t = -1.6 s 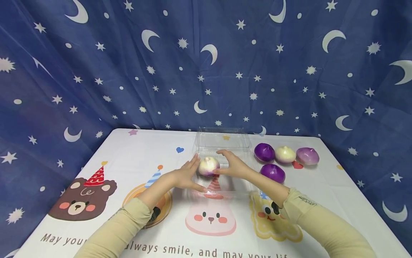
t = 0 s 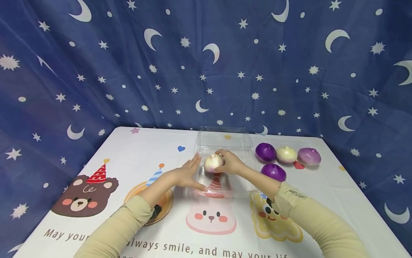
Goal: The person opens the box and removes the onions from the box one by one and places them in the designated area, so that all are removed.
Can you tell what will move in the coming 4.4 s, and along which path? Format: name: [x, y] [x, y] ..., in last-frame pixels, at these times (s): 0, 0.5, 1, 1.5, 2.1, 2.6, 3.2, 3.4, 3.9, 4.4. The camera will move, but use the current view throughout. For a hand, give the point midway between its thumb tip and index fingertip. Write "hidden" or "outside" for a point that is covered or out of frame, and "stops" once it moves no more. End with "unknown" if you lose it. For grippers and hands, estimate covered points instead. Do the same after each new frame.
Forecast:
white onion with purple tinge: [213, 163] [216, 163] [219, 159] [223, 156] [241, 149] [261, 150] [286, 153] [290, 154] [299, 159] [295, 165]
right hand: [214, 162] [216, 162] [220, 159] [225, 156] [243, 149] [263, 151] [288, 154] [292, 154] [299, 159] [296, 165]

